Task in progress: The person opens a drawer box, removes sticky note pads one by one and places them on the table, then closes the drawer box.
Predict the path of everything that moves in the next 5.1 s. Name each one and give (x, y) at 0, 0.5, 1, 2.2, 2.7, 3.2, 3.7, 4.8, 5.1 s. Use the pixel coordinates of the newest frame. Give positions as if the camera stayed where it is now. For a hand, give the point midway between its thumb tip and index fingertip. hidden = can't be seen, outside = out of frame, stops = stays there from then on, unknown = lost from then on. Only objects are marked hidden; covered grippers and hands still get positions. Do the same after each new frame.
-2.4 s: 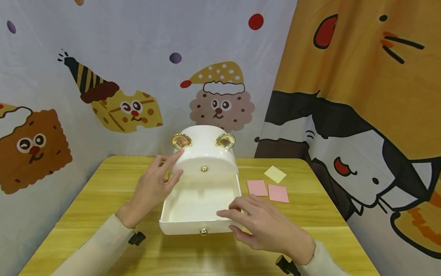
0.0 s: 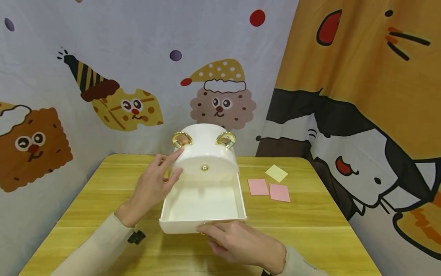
white rectangular drawer with gold knob: (203, 207) (203, 208) (203, 208) (204, 203) (205, 199) (204, 194) (204, 190) (204, 183) (204, 183)
right hand: (206, 239) (205, 237) (204, 236) (206, 224) (206, 216) (206, 209) (204, 201) (204, 192) (204, 190)

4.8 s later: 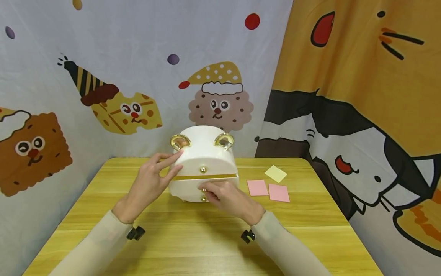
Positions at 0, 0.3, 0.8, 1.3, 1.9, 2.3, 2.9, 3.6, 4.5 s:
left hand: (181, 160) (181, 161) (181, 161) (181, 162) (182, 165) (182, 164) (185, 162) (190, 161) (191, 162)
right hand: (203, 193) (203, 191) (203, 189) (203, 189) (201, 196) (202, 198) (203, 201) stops

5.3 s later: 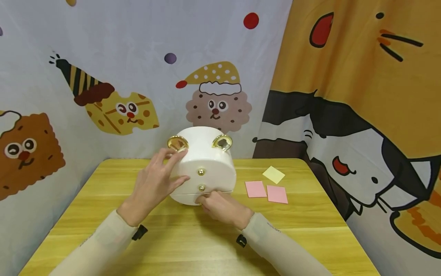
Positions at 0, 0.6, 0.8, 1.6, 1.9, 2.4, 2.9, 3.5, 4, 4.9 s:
white curved-base drawer with gold knob: (198, 199) (198, 200) (198, 200) (200, 203) (200, 205) (200, 208) (200, 211) (201, 213) (201, 215) (201, 219)
right hand: (202, 206) (203, 209) (203, 210) (203, 216) (204, 219) (204, 225) (204, 231) (204, 237) (205, 241) (207, 250)

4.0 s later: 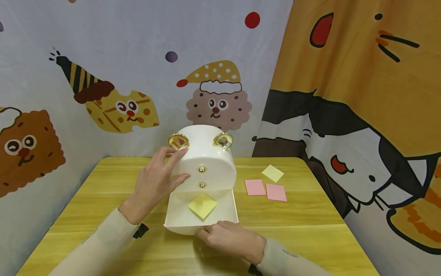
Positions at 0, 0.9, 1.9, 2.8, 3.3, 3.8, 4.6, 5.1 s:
right hand: (205, 239) (207, 247) (205, 249) (201, 233) (204, 222) (204, 216) (200, 218) (198, 220)

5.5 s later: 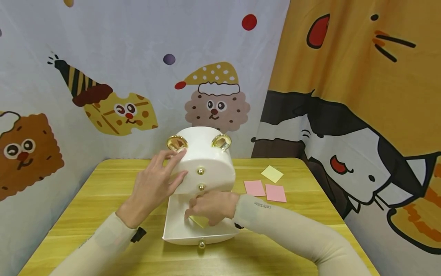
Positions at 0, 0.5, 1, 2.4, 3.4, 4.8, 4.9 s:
yellow sticky note pad: (200, 219) (200, 219) (199, 220) (197, 220) (198, 219) (208, 215) (209, 214)
right hand: (199, 225) (200, 223) (199, 224) (196, 224) (196, 222) (204, 218) (206, 218)

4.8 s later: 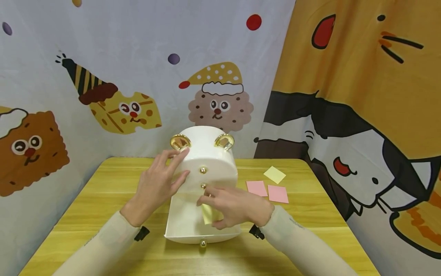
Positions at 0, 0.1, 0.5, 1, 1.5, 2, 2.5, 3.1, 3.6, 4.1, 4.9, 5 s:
yellow sticky note pad: (210, 213) (211, 213) (216, 210) (225, 206) (234, 204) (241, 203) (248, 201) (257, 201) (263, 202) (265, 203) (267, 207) (267, 207)
right hand: (206, 217) (207, 216) (213, 213) (221, 210) (230, 208) (237, 205) (244, 204) (253, 203) (259, 205) (263, 206) (264, 211) (265, 212)

